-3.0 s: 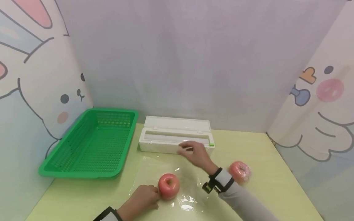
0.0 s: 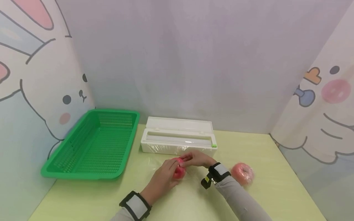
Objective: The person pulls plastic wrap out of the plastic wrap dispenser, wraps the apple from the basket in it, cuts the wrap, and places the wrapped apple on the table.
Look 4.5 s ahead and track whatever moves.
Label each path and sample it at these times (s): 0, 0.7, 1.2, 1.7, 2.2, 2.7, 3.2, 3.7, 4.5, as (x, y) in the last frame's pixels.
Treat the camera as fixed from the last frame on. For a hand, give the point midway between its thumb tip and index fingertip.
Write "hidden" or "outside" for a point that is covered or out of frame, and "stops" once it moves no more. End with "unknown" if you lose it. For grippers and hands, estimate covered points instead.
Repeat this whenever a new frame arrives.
red apple: (178, 169) (178, 165) (178, 161) (178, 160) (179, 159) (178, 163) (178, 164) (180, 168) (180, 168)
clear plastic wrap sheet: (174, 160) (178, 160) (178, 157) (178, 154) (178, 154) (179, 160) (180, 164) (197, 174) (197, 174)
left hand: (183, 171) (182, 164) (183, 161) (184, 160) (184, 161) (184, 162) (182, 161) (183, 146) (211, 142)
right hand: (181, 163) (182, 165) (182, 161) (181, 160) (182, 160) (182, 163) (192, 153) (213, 141) (213, 143)

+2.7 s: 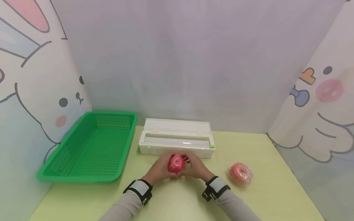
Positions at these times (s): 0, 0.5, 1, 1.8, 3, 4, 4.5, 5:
clear plastic wrap sheet: (177, 161) (179, 166) (195, 178) stops
left hand: (182, 163) (180, 162) (182, 148) (209, 142) (209, 146) stops
right hand: (180, 164) (191, 154) (211, 142) (211, 143) stops

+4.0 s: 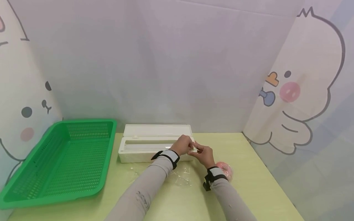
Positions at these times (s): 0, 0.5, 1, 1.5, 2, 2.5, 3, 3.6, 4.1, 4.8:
green slide cutter of the dispenser: hidden hidden hidden hidden (189, 150) (182, 150) (178, 151) (167, 150) (160, 150) (144, 151)
left hand: (191, 148) (193, 148) (191, 149) (192, 148) (188, 148) (185, 149) (180, 149) (168, 149) (162, 150) (146, 150)

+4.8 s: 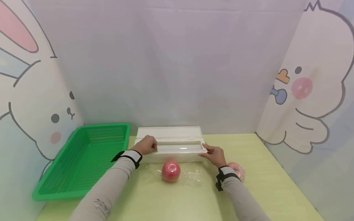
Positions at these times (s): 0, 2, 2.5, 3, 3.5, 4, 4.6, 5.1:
red apple: (171, 171) (171, 171) (171, 171) (170, 170) (171, 170) (171, 172) (170, 175) (169, 183)
clear plastic wrap sheet: (179, 173) (179, 173) (179, 173) (172, 172) (170, 170) (166, 172) (161, 175) (161, 184)
green slide cutter of the dispenser: (155, 151) hidden (134, 151) stops
right hand: (203, 149) (203, 149) (203, 149) (203, 148) (207, 145) (185, 158) (176, 179) (171, 184)

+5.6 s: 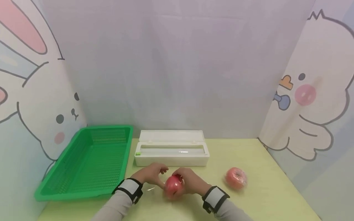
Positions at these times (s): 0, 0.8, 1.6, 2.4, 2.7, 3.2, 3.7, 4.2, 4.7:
red apple: (174, 187) (175, 184) (173, 179) (170, 159) (173, 161) (174, 162) stops
clear plastic wrap sheet: (174, 187) (175, 184) (182, 177) (180, 156) (181, 157) (181, 158) (175, 163) stops
left hand: (170, 180) (178, 184) (175, 179) (174, 160) (176, 162) (178, 163) stops
right hand: (175, 186) (177, 180) (198, 172) (191, 164) (190, 154) (187, 149) (171, 162) (176, 155) (184, 158)

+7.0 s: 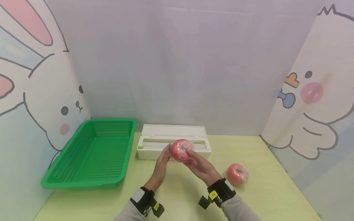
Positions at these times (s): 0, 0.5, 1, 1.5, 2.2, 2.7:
red apple: (181, 150) (178, 157) (177, 159) (178, 158) (188, 172) (210, 167)
clear plastic wrap sheet: (181, 150) (178, 156) (177, 158) (179, 157) (188, 172) (210, 167)
left hand: (172, 144) (191, 154) (185, 158) (181, 159) (189, 172) (179, 170)
right hand: (186, 148) (180, 158) (180, 159) (183, 155) (187, 169) (208, 163)

